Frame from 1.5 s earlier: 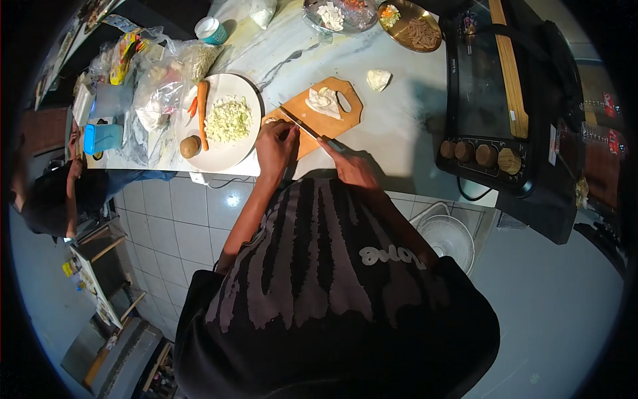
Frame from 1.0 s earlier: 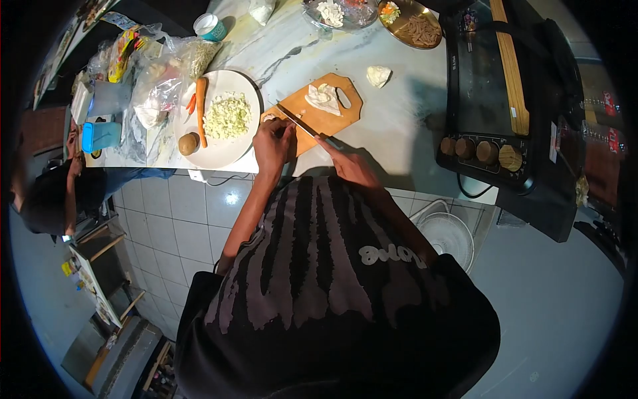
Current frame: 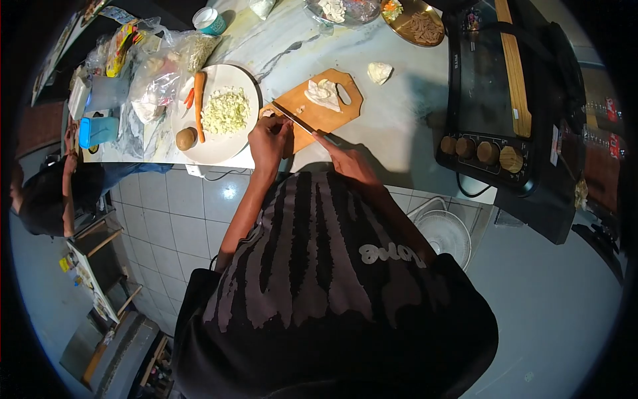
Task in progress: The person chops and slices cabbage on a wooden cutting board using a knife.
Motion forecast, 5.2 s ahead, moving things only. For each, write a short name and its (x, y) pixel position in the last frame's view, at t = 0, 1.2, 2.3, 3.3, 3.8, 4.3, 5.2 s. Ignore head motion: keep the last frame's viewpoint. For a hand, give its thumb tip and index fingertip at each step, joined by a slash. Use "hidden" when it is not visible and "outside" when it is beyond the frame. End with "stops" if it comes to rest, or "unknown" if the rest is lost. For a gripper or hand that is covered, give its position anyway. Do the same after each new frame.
kitchen knife: (304, 126) (306, 128) (295, 131) (292, 134) (293, 131) (287, 136) (310, 115)
left hand: (288, 120)/(285, 117) (286, 123)/(283, 120) (281, 126)/(277, 124) (278, 128)/(274, 126) (280, 130)/(276, 127) (279, 142)/(277, 131) (285, 119)/(278, 115)
right hand: (333, 160)/(317, 131) (330, 160)/(315, 131) (322, 157)/(308, 135) (318, 159)/(304, 136) (321, 158)/(305, 136) (315, 159)/(301, 137) (334, 142)/(323, 121)

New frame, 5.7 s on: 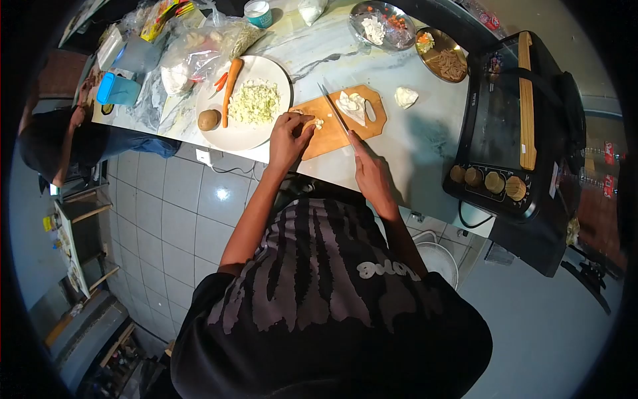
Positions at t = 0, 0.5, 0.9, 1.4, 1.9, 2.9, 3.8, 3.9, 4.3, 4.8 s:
kitchen knife: (341, 121) (334, 129) (336, 130) (334, 134) (329, 136) (322, 132) (325, 131) (324, 132) (322, 135) (327, 130)
left hand: (313, 125)/(309, 115) (313, 124)/(311, 116) (315, 122)/(318, 114) (322, 125)/(327, 118) (325, 122)/(327, 118) (319, 120)/(321, 116) (319, 117)/(324, 113) (320, 119)/(324, 115) (320, 117)/(322, 113) (317, 123)/(322, 108)
right hand: (358, 154)/(353, 130) (353, 158)/(346, 139) (351, 160)/(346, 136) (338, 163)/(344, 143) (326, 168)/(334, 150) (318, 163)/(328, 145) (319, 162)/(329, 142) (319, 163)/(328, 143) (317, 166)/(327, 144) (324, 161)/(334, 142)

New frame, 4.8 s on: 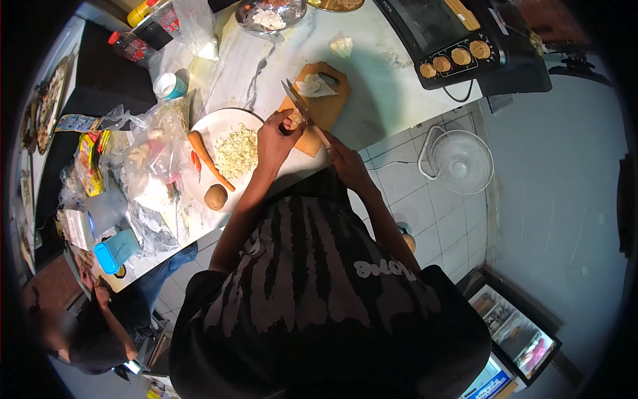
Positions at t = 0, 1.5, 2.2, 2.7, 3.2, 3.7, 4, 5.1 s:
kitchen knife: (312, 122) (340, 139) (326, 140) (305, 145) (288, 145) (327, 110) (327, 108) (285, 154)
small chopped cabbage bits: (297, 119) (303, 116) (295, 117) (258, 140) hidden hidden hidden hidden
left hand: (300, 123)/(292, 109) (292, 123)/(292, 115) (287, 125)/(285, 120) (291, 167)/(276, 165) (255, 172)/(223, 172) (298, 131)/(287, 136) (295, 130)/(285, 135) (253, 160)/(234, 157)
right hand: (332, 145)/(326, 125) (362, 157)/(357, 140) (351, 157)/(342, 142) (332, 140)/(315, 134) (315, 133)/(295, 131) (354, 113)/(339, 102) (353, 112)/(337, 99) (307, 152)/(286, 143)

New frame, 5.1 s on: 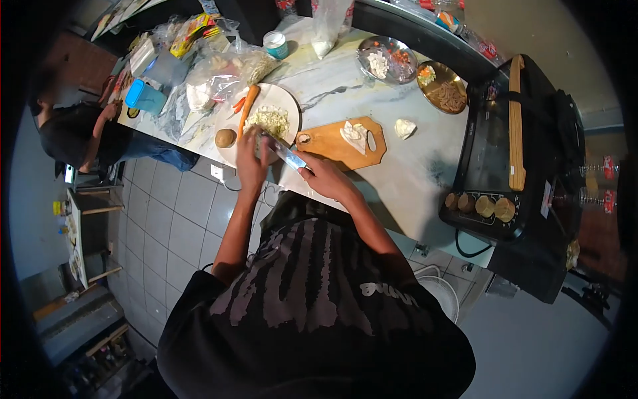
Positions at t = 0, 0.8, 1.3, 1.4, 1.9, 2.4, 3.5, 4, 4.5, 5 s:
kitchen knife: (287, 156) (402, 152) (398, 171) (390, 165) (349, 143) (356, 147) (328, 163) (327, 161) (328, 159) (327, 154)
sliced cabbage wedge: (355, 136) (355, 135) (330, 145) (329, 144) (315, 142) (311, 149) (319, 152) stops
left hand: (266, 139)/(258, 124) (347, 136)/(348, 116) (334, 153)/(332, 141) (331, 159)/(334, 145) (322, 151)/(316, 140) (310, 161)/(316, 144) (320, 149)/(322, 140) stops
right hand: (300, 169)/(296, 151) (379, 176)/(380, 166) (384, 191)/(381, 185) (377, 186)/(374, 181) (351, 170)/(358, 151) (354, 173)/(362, 157) (331, 202)/(332, 179) (326, 200)/(328, 176) (323, 199)/(329, 173) (323, 195)/(329, 167)

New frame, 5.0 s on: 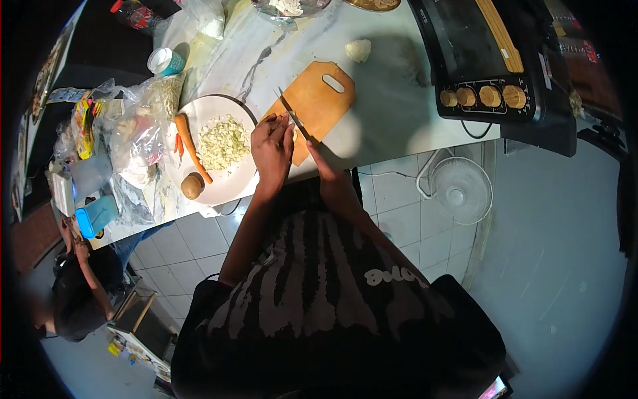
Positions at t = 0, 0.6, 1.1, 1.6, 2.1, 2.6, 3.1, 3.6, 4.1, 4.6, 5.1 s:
kitchen knife: (300, 128) (308, 135) (375, 106) (311, 134) (305, 137) (305, 135) (304, 133) (303, 137) stops
sliced cabbage wedge: (290, 128) (287, 141) (323, 108) stops
left hand: (291, 124)/(287, 112) (286, 136)/(281, 125) (296, 104)/(305, 88) (286, 128)/(282, 120) (287, 128)/(288, 118) (286, 128)/(288, 117) (286, 127)/(287, 120) (285, 127)/(284, 122) stops
right hand: (324, 169)/(313, 140) (334, 167)/(325, 144) (376, 141)/(377, 119) (334, 166)/(326, 143) (329, 167)/(319, 147) (329, 168)/(318, 146) (332, 166)/(319, 144) (329, 167)/(317, 147) stops

